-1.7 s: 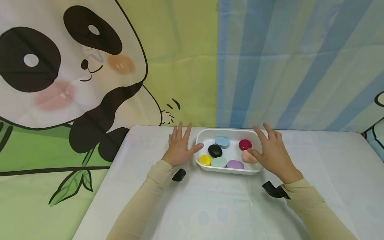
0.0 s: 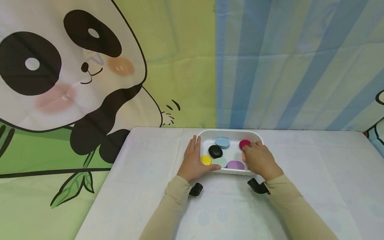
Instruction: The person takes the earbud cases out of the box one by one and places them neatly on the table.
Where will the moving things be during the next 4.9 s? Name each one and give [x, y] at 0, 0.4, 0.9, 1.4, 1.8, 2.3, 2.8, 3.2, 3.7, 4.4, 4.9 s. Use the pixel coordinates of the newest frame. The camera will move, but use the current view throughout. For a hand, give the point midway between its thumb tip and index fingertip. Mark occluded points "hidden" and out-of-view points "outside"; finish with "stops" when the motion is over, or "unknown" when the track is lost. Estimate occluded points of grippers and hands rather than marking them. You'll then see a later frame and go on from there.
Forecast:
pink earbud case: [244, 157] [244, 157] [243, 157] [243, 157] [242, 155] [244, 148] [249, 145] [252, 142] [259, 138] [267, 136] [269, 138]
right hand: [245, 155] [245, 154] [246, 154] [244, 156] [241, 155] [243, 150] [249, 146] [253, 144] [259, 139] [264, 136] [268, 137]

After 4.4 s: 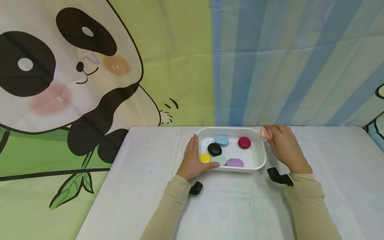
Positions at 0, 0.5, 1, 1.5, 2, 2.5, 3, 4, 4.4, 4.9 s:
pink earbud case: [266, 134] [268, 136] [268, 140] [267, 142] [270, 146] stops
right hand: [264, 133] [267, 135] [266, 139] [266, 140] [267, 137] [261, 135] [244, 137] [219, 143] stops

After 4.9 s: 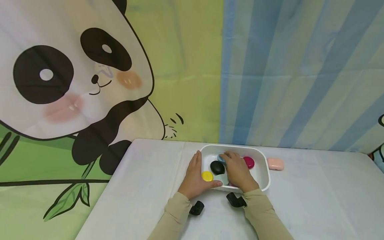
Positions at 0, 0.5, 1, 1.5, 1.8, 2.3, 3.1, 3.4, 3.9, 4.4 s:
light blue earbud case: [222, 158] [223, 160] [225, 159] [226, 157] [228, 156] [235, 155] [251, 157] [258, 156] [269, 156] [280, 156]
right hand: [223, 160] [223, 162] [226, 159] [225, 157] [228, 156] [235, 156] [251, 159] [258, 159] [269, 160] [280, 158]

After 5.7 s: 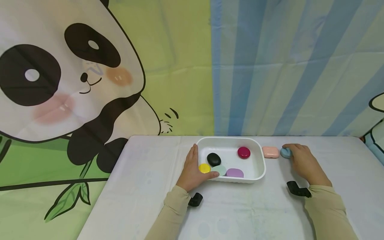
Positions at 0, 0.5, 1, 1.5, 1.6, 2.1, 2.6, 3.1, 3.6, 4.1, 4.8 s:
purple earbud case: [235, 173] [235, 173] [235, 173] [235, 173] [235, 173] [235, 173] [235, 173] [235, 173] [234, 171] [235, 169] [241, 164]
right hand: [288, 151] [288, 149] [276, 147] [261, 151] [256, 152] [238, 163] [232, 169] [232, 173] [231, 173] [230, 173] [239, 168]

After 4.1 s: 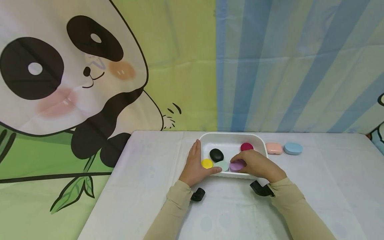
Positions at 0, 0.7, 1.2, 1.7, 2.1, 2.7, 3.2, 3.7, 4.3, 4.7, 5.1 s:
purple earbud case: [238, 165] [244, 160] [250, 155] [260, 150] [270, 148] [281, 146] [294, 145] [304, 145] [311, 145] [311, 147] [311, 149]
right hand: [233, 169] [242, 165] [247, 159] [259, 153] [269, 151] [281, 149] [294, 149] [304, 147] [312, 146] stops

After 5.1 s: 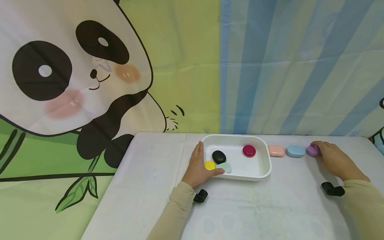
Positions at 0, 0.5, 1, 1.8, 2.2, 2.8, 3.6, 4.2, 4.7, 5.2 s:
right hand: [316, 151] [310, 147] [293, 147] [257, 153] [242, 158] [227, 166] [220, 172] [219, 171] [221, 169] [227, 164]

